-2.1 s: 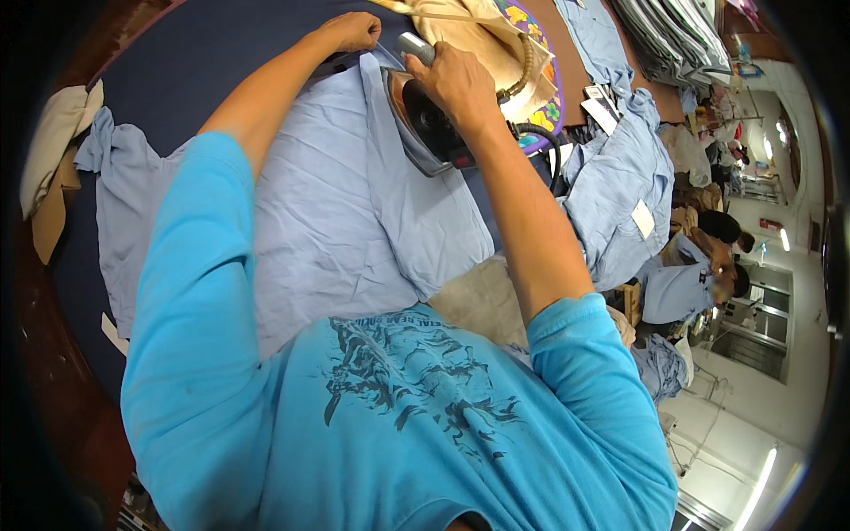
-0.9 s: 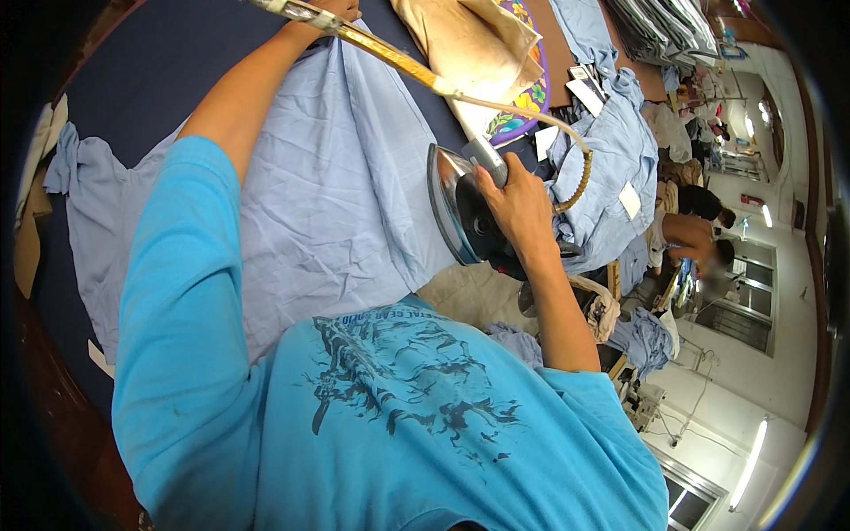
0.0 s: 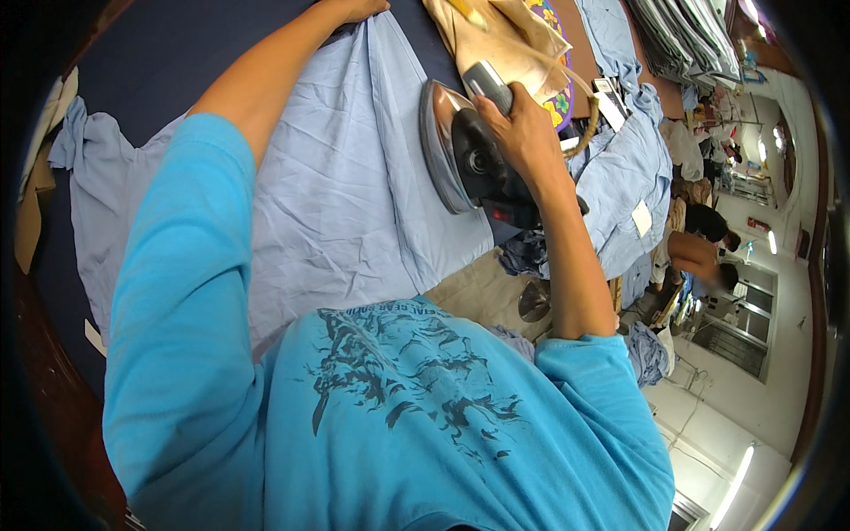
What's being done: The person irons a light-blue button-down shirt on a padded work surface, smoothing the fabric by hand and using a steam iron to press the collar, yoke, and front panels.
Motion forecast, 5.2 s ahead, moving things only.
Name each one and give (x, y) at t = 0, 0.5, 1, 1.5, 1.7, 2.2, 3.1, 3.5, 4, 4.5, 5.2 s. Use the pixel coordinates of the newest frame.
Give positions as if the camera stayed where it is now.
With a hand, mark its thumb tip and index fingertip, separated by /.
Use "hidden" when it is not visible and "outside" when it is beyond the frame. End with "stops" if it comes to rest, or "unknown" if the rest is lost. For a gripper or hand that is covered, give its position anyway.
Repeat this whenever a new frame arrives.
steam iron: (471, 153) (445, 118) (486, 225) (465, 221) (488, 211) (487, 210) (471, 162) (437, 106) (498, 122) (517, 33) (519, 56)
light-blue buttoned shirt: (308, 199) (307, 195) (306, 196) (306, 196) (308, 195) (306, 195) (304, 194) (305, 193) (304, 191) (292, 191) (263, 209)
left hand: (383, 5)/(373, 6) outside (382, 4)/(370, 5) (383, 2)/(370, 5) (382, 3)/(369, 4) (374, 3)/(366, 4) (377, 3)/(367, 5) (374, 4)/(356, 8) (379, 5)/(360, 10) (387, 12)/(359, 12) (431, 75)/(423, 50)
right hand: (472, 99)/(500, 101) (436, 61)/(466, 60) (487, 203)/(512, 194) (469, 203)/(494, 188) (496, 174)/(519, 167) (494, 177)/(516, 170) (473, 112)/(500, 119) (426, 41)/(456, 43) (494, 54)/(515, 47) outside (654, 17)/(646, 9)

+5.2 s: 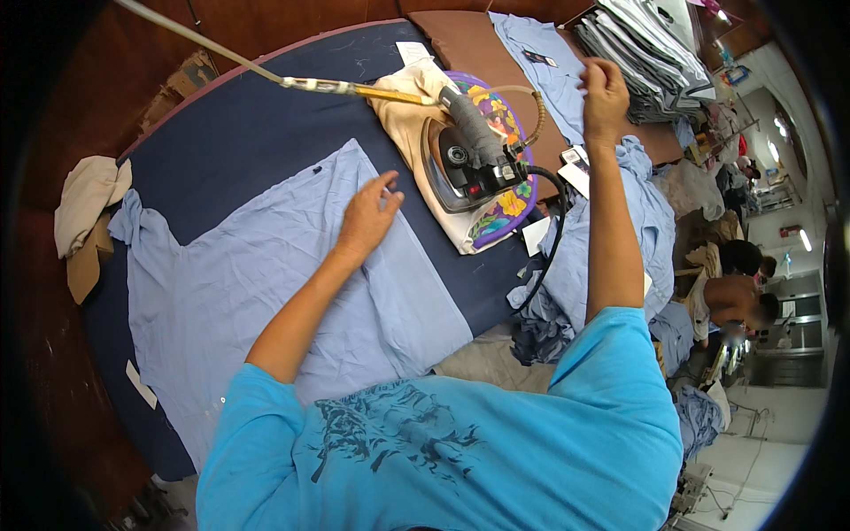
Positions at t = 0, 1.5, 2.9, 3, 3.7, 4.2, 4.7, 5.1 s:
cream and floral iron rest pad: (458, 166) (459, 166) (456, 161) (463, 161) (460, 154) (457, 142) stops
left hand: (396, 194)/(389, 172) (444, 228)/(417, 210) (449, 233)/(437, 227) (449, 240)/(432, 230) (391, 306)/(384, 286) (398, 303)/(391, 283) (418, 329)/(393, 301) (355, 367)/(358, 347)
right hand: (571, 66)/(564, 62) (519, 128)/(522, 132) (513, 127)/(513, 129) (521, 115)/(522, 113) (466, 64)/(459, 63) (499, 60)/(492, 49) (399, 212)/(374, 202) (408, 260)/(398, 233)

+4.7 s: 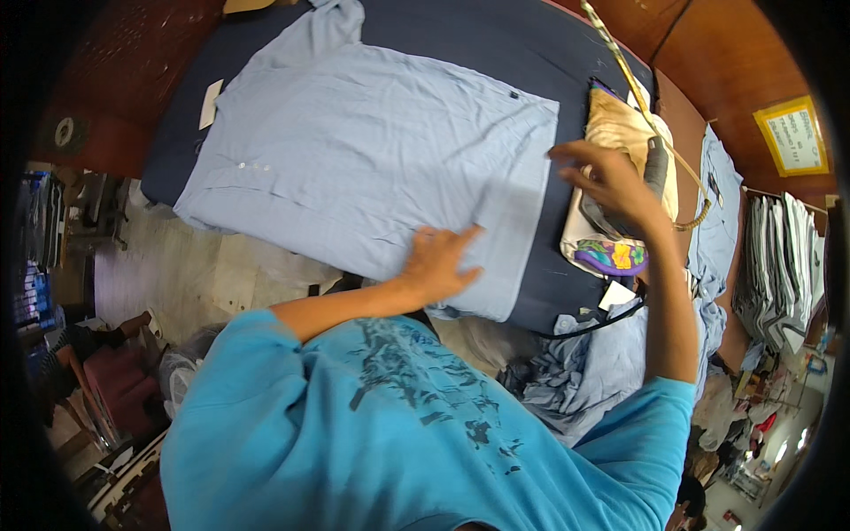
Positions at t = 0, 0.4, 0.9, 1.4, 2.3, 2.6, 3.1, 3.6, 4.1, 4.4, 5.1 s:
light-blue buttoned shirt: (372, 166) (372, 166) (385, 171) (391, 171) (386, 171) (389, 171) (386, 163) (364, 158) stops
left hand: (477, 273)/(481, 234) (402, 248)/(421, 236) (380, 57)/(380, 43) (375, 46)/(368, 42) (375, 50)/(378, 44) (373, 45)/(368, 42) (405, 216)/(422, 211) (439, 281)/(458, 273) (290, 134)/(293, 115) (258, 87)/(254, 68) (368, 65)/(380, 47)
right hand: (568, 169)/(557, 145) (517, 220)/(531, 194) (563, 113)/(573, 124) (571, 98)/(581, 113) (573, 116)/(573, 109) (577, 105)/(577, 100) (536, 228)/(542, 238) (534, 235)/(543, 242) (514, 179)/(527, 160) (516, 122)/(527, 107) (528, 114)/(555, 101)

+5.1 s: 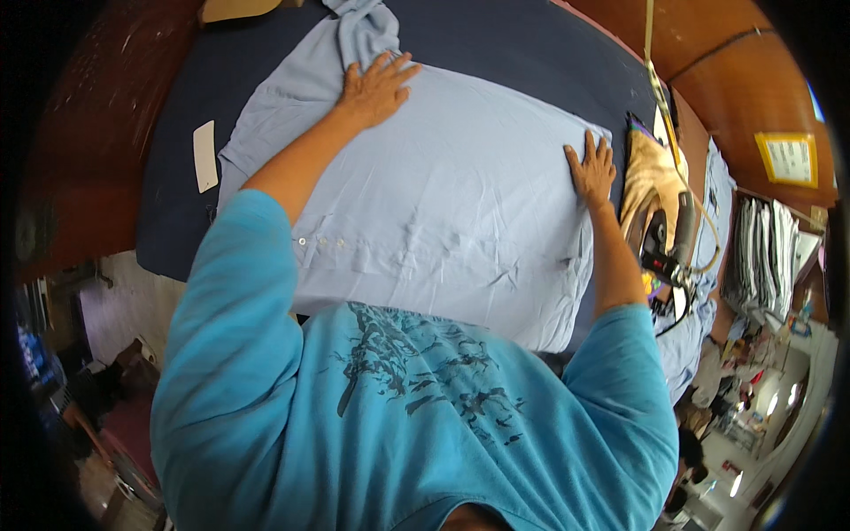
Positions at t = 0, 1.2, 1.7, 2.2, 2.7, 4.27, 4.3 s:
steam iron: (664, 239) (477, 157) (292, 136) (251, 146) (256, 134) (225, 212) (222, 213)
light-blue buttoned shirt: (425, 199) (388, 207) (377, 214) (339, 215) (345, 207) (324, 230) (324, 230)
left hand: (404, 91)/(416, 68) (271, 87)/(259, 96) (254, 96)/(248, 98) (222, 165)/(211, 156) (228, 153)/(226, 149) (217, 265)/(216, 269) (217, 265)/(216, 269)
right hand: (566, 148)/(588, 131) (465, 129)/(490, 109) (268, 107)/(302, 85) (229, 116)/(256, 88) (231, 101)/(262, 77) (221, 213)/(221, 172) (221, 216)/(221, 175)

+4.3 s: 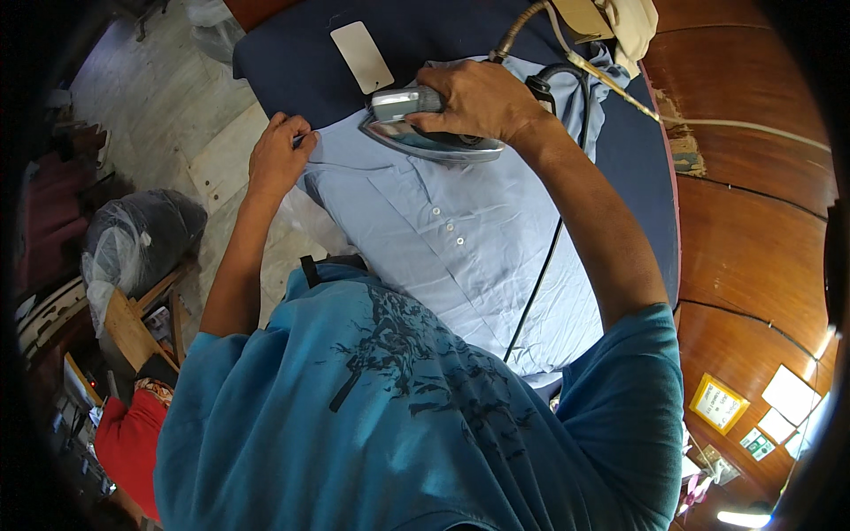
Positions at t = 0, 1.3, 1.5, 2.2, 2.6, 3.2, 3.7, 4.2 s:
steam iron: (428, 126) (493, 188) (497, 148) (466, 116) (460, 107) (454, 114) (409, 134) (464, 129)
light-blue buttoned shirt: (471, 226) (482, 247) (479, 240) (477, 229) stops
left hand: (312, 136)/(304, 136) (309, 134)/(301, 131) (312, 133)/(302, 132) (313, 136)/(303, 136) (312, 134)/(306, 129) (341, 80)/(365, 48) stops
right hand: (409, 120)/(431, 86) (493, 165)/(520, 157) (497, 111)/(527, 117) (454, 87)/(484, 69) (448, 92)/(468, 62) (443, 104)/(453, 73) (388, 143)/(400, 103) (451, 109)/(469, 82)

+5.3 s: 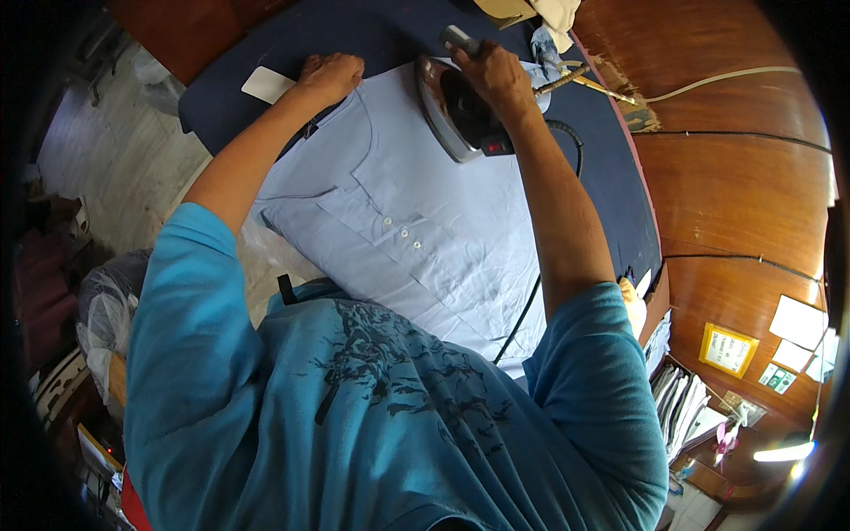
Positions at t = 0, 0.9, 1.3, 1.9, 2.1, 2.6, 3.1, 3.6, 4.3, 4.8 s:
steam iron: (460, 106) (578, 235) (575, 288) (562, 214) (552, 187) (572, 239) (591, 301) (592, 272) (570, 315) (563, 332)
light-blue buttoned shirt: (432, 219) (456, 246) (456, 246) (455, 236) (453, 240) (465, 239) stops
left hand: (359, 79)/(352, 80) (493, 188)/(502, 173) (511, 147)/(522, 127) (510, 116)/(512, 110) (517, 117)/(516, 111) (527, 159)/(538, 145) (514, 156)/(531, 138) (514, 153)/(530, 136) (500, 362)/(522, 357) (498, 328)/(511, 323)
right hand: (453, 49)/(477, 58) (593, 205)/(600, 203) (592, 264)/(599, 260) (576, 181)/(584, 183) (560, 155)/(570, 157) (590, 207)/(596, 214) (622, 278)/(620, 288) (616, 247)/(617, 254) (589, 298)/(594, 297) (570, 324)/(581, 312)

